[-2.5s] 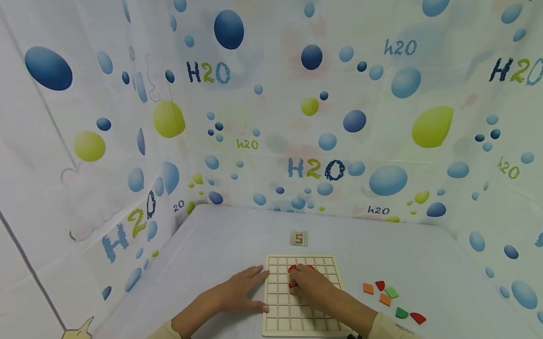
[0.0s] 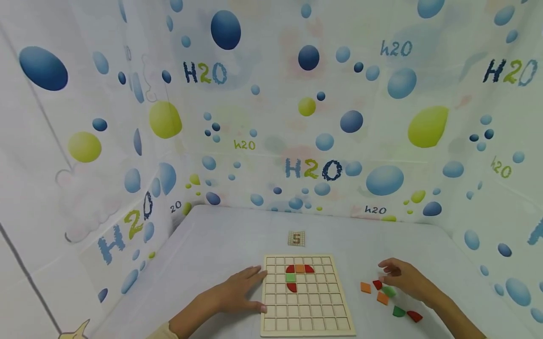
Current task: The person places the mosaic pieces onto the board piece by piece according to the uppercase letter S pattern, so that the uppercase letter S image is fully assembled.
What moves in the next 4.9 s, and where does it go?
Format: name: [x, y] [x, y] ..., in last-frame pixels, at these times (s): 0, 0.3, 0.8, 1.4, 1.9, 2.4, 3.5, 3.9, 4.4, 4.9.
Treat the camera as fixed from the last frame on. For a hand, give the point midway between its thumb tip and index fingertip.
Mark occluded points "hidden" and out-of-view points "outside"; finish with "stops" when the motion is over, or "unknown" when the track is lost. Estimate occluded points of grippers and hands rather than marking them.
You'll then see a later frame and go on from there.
orange square mosaic piece: [366, 287] [366, 287] [366, 287] [366, 287] [365, 287] [365, 287] [307, 286] [303, 289] stops
right hand: [371, 273] [370, 279] [367, 279] [366, 277] [355, 289] [354, 287] [298, 286] [293, 290] stops

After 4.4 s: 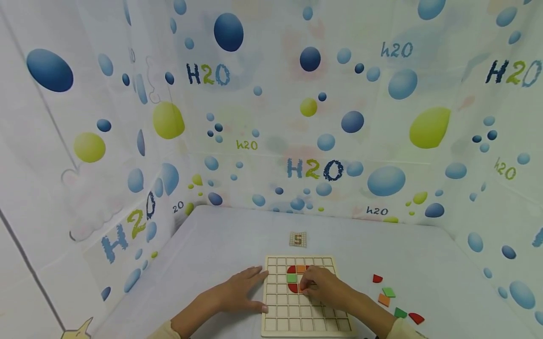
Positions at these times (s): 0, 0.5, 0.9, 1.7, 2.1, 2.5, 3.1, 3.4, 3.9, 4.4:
red quarter-circle mosaic piece: [378, 279] [378, 279] [378, 279] [377, 278] [377, 277] [376, 277] [362, 276] [342, 278] [315, 285] [312, 287]
right hand: [295, 292] [295, 292] [317, 278] [366, 276] [366, 278] [365, 279] [350, 279] [331, 281] [306, 290] [305, 291]

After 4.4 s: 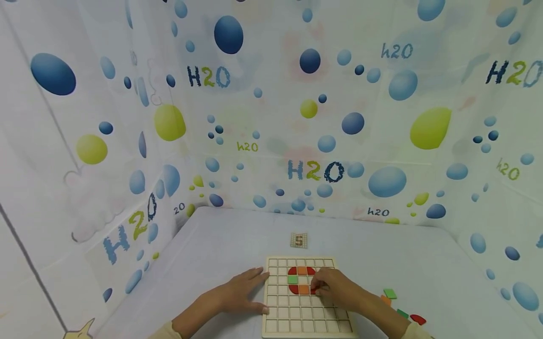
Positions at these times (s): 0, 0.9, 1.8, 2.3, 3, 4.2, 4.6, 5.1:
light green square mosaic piece: [390, 294] [390, 294] [390, 294] [386, 290] [387, 288] [331, 293] [317, 297] [314, 300]
right hand: [306, 292] [310, 289] [375, 285] [375, 289] [375, 289] [323, 294] [309, 301] [307, 304]

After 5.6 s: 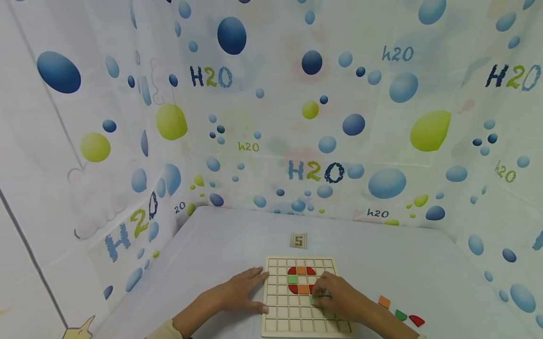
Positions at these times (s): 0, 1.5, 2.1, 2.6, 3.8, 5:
dark green quarter-circle mosaic piece: [400, 315] [400, 315] [400, 315] [400, 315] [399, 314] [371, 298]
right hand: [306, 300] [335, 278] [378, 287] [374, 302] [392, 315] [358, 299]

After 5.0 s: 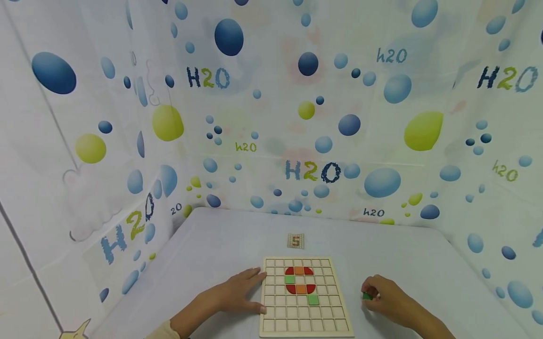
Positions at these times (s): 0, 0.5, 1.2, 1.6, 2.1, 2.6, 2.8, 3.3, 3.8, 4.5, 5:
dark green quarter-circle mosaic piece: [367, 297] [327, 298] [316, 305] [316, 307] stops
orange square mosaic piece: [381, 301] [381, 301] [381, 301] [381, 301] [381, 301] [381, 301] [381, 301] [381, 301] [381, 301] [380, 301] [370, 297]
right hand: [355, 298] [316, 302] [305, 314] [305, 316] [306, 315] [308, 316] [310, 311] [348, 286] [372, 301] [370, 302] [359, 297]

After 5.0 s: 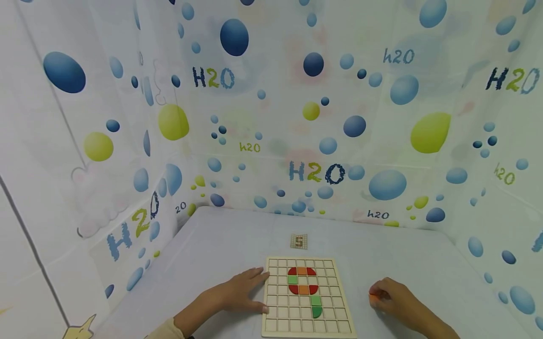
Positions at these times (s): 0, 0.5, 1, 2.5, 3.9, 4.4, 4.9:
orange square mosaic piece: [373, 299] [336, 293] [305, 306] [306, 312] stops
red quarter-circle mosaic piece: [417, 324] [417, 324] [417, 324] [417, 324] [417, 323] [404, 314] [397, 311]
right hand: [362, 299] [326, 294] [296, 313] [314, 312] [405, 323] [395, 316] unknown

